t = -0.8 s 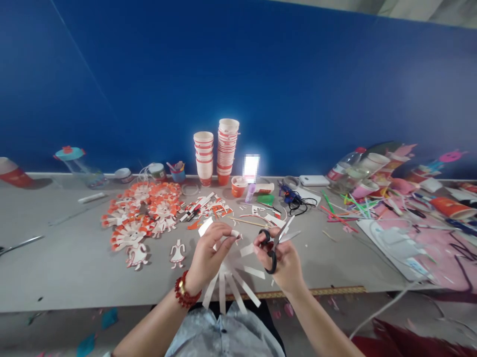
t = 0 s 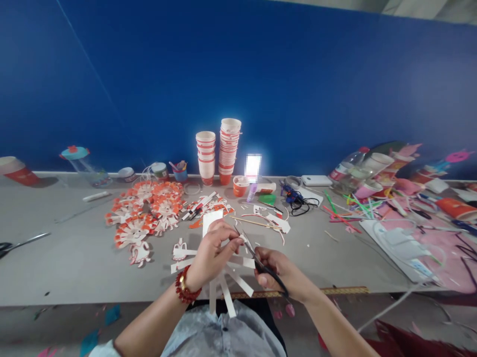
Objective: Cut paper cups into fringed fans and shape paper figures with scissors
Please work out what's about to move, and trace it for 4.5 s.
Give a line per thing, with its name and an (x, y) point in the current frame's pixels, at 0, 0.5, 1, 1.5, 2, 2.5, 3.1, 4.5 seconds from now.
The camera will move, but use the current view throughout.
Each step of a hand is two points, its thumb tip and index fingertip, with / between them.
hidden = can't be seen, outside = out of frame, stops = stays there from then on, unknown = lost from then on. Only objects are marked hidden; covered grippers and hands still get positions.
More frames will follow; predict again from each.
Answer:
red and white paper cup cut into a fringed fan: (216, 266) (217, 271) (217, 271) (216, 268) (218, 260) (218, 251) (218, 244) (222, 234)
black-handled scissors: (258, 262) (259, 264) (261, 261) (264, 258) (271, 242) (287, 238) (265, 244) hidden
left hand: (241, 239)/(239, 252) (246, 240)/(241, 257) (246, 239)/(244, 255) (244, 239)/(241, 254) (242, 246)/(247, 243) unknown
right hand: (259, 279)/(259, 272) (258, 282)/(261, 274) (263, 278)/(263, 271) (260, 267)/(272, 267) (253, 247)/(258, 242) (265, 243)/(275, 237) (258, 244)/(267, 248) (244, 234)/(244, 237)

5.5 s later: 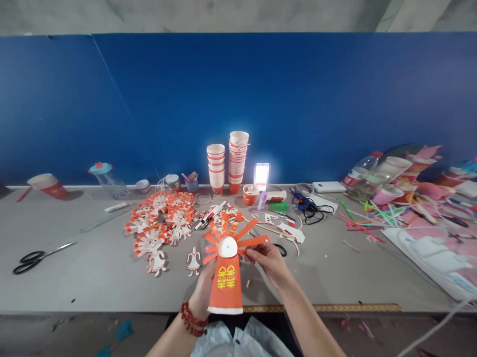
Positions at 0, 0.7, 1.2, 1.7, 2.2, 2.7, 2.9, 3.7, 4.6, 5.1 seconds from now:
red and white paper cup cut into a fringed fan: (228, 249) (227, 253) (227, 248) (230, 256) (230, 256) (230, 256) (230, 256) (230, 256) (230, 256) (230, 266)
left hand: (226, 259)/(230, 260) (221, 250)/(221, 250) (215, 249)/(218, 249) (213, 267)/(216, 262) (247, 280)/(244, 244) (250, 271)/(246, 239) (249, 270)/(246, 237) (236, 257)/(240, 247) (250, 258)/(245, 246) (254, 266)/(251, 263)
right hand: (247, 250)/(247, 251) (239, 257)/(235, 251) (244, 249)/(243, 251) (266, 252)/(265, 250) (266, 255)/(265, 241) (264, 255)/(266, 239) (264, 255)/(266, 239) (275, 245)/(271, 239) (269, 227)/(267, 229) (275, 237)/(277, 240)

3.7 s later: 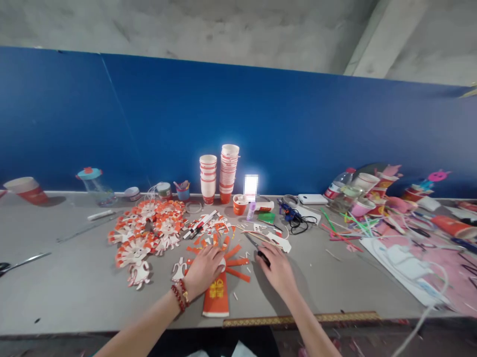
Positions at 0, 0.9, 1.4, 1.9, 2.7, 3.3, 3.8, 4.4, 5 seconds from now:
red and white paper cup cut into a fringed fan: (219, 268) (219, 268) (217, 278) (220, 255) (217, 264) (213, 271) (215, 271) stops
thin wooden stick: (254, 233) (249, 233) (255, 238) (249, 223) (235, 228) (226, 228) stops
left hand: (223, 266)/(228, 256) (237, 267)/(233, 255) (241, 276)/(238, 273) (231, 235)/(230, 237) (228, 235)/(229, 235) stops
right hand: (262, 254)/(258, 248) (256, 235)/(254, 238) (261, 245)/(263, 249) (242, 231)/(243, 229) (236, 228)/(231, 234) (236, 236)/(228, 230) (236, 238)/(227, 232) stops

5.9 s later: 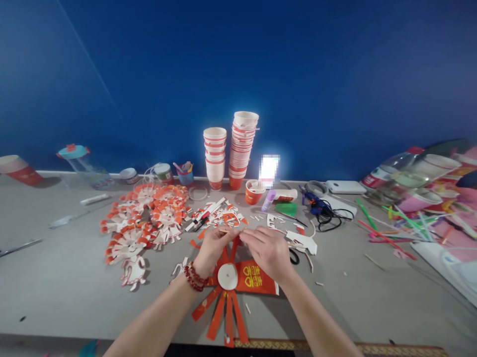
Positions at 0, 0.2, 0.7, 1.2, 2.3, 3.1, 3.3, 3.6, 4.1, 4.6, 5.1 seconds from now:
left hand: (238, 230)/(239, 238) (238, 230)/(238, 236) (241, 233)/(243, 237) (241, 232)/(242, 239) (244, 237)/(244, 241) stops
right hand: (249, 237)/(238, 238) (249, 237)/(238, 235) (249, 236)/(241, 237) (249, 239)/(241, 241) (249, 239)/(246, 243) (247, 238)/(243, 239) (247, 239)/(243, 241) (247, 239)/(243, 241) (248, 241)/(244, 246) stops

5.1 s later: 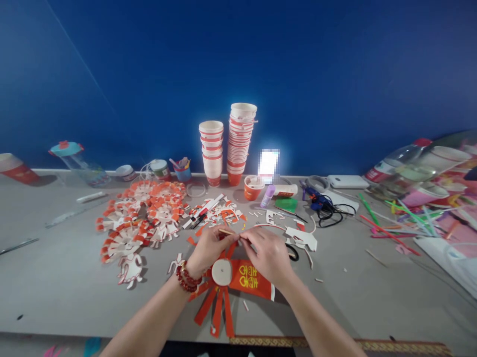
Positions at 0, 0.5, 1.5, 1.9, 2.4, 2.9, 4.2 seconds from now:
red and white paper cup cut into a fringed fan: (224, 273) (223, 273) (226, 269) (218, 258) (200, 249) (224, 248) (232, 263)
thin wooden stick: (235, 234) (235, 235) (239, 235) (249, 231) (256, 245) (267, 223) (258, 227)
left hand: (240, 235)/(238, 240) (241, 236)/(238, 241) (240, 237)/(239, 239) (230, 227)/(230, 223) (197, 211)/(198, 212) (202, 205)/(220, 213) (235, 239)/(229, 246)
right hand: (245, 238)/(242, 243) (244, 239)/(242, 244) (245, 238)/(241, 233) (255, 235)/(255, 239) (249, 237)/(240, 234) (255, 228)/(260, 233) (249, 240)/(249, 234)

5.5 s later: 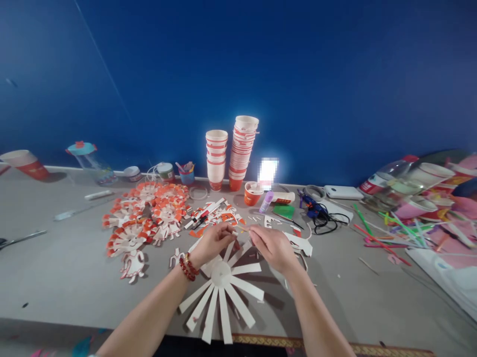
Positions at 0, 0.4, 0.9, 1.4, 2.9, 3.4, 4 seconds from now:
red and white paper cup cut into a fringed fan: (221, 274) (225, 273) (224, 270) (223, 269) (225, 267) (224, 263) (227, 268)
thin wooden stick: (245, 230) (237, 236) (237, 233) stops

